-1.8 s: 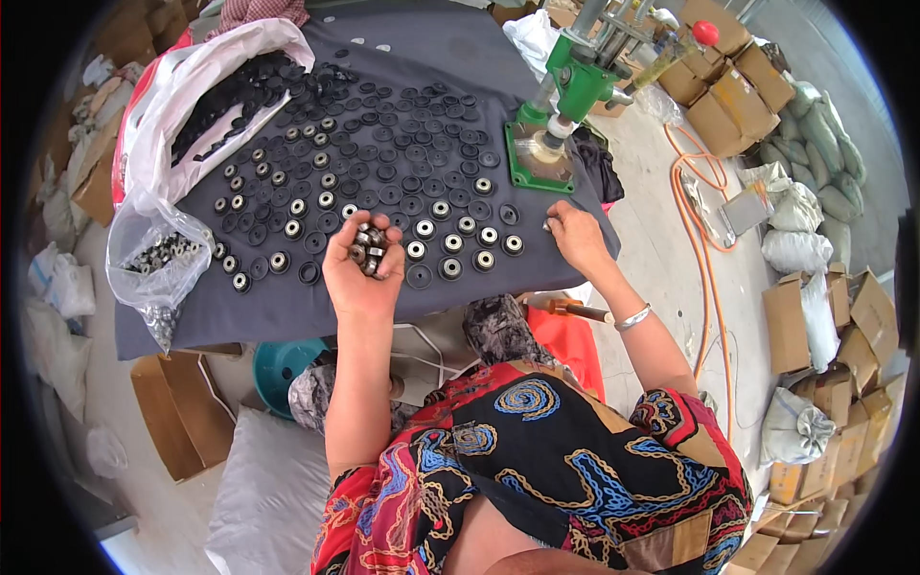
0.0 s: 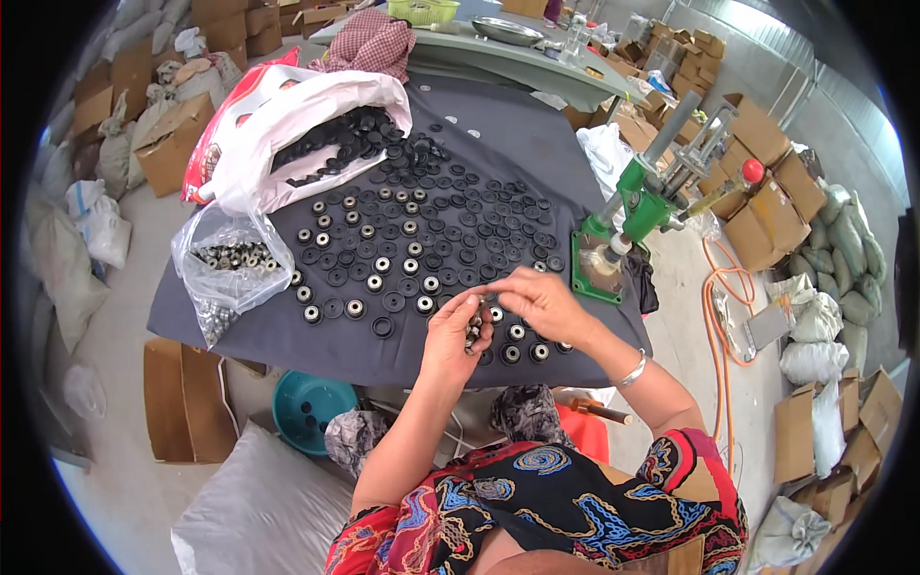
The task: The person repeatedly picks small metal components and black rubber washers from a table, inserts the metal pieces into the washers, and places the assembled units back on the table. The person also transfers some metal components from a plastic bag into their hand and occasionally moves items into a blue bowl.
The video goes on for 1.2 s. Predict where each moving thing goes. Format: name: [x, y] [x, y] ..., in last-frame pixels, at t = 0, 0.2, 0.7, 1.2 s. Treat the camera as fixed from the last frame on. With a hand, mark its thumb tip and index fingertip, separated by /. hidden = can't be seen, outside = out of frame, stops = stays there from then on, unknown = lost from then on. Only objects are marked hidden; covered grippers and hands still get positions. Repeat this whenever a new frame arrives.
small metal bearing: hidden hidden [488, 316] [501, 287]
left hand: [473, 296]/[484, 290] [470, 297]/[484, 291] [484, 306]/[491, 315] [476, 299]/[483, 309]
right hand: [503, 300]/[493, 287] [496, 305]/[482, 292] [497, 329]/[491, 306] [508, 301]/[506, 285]

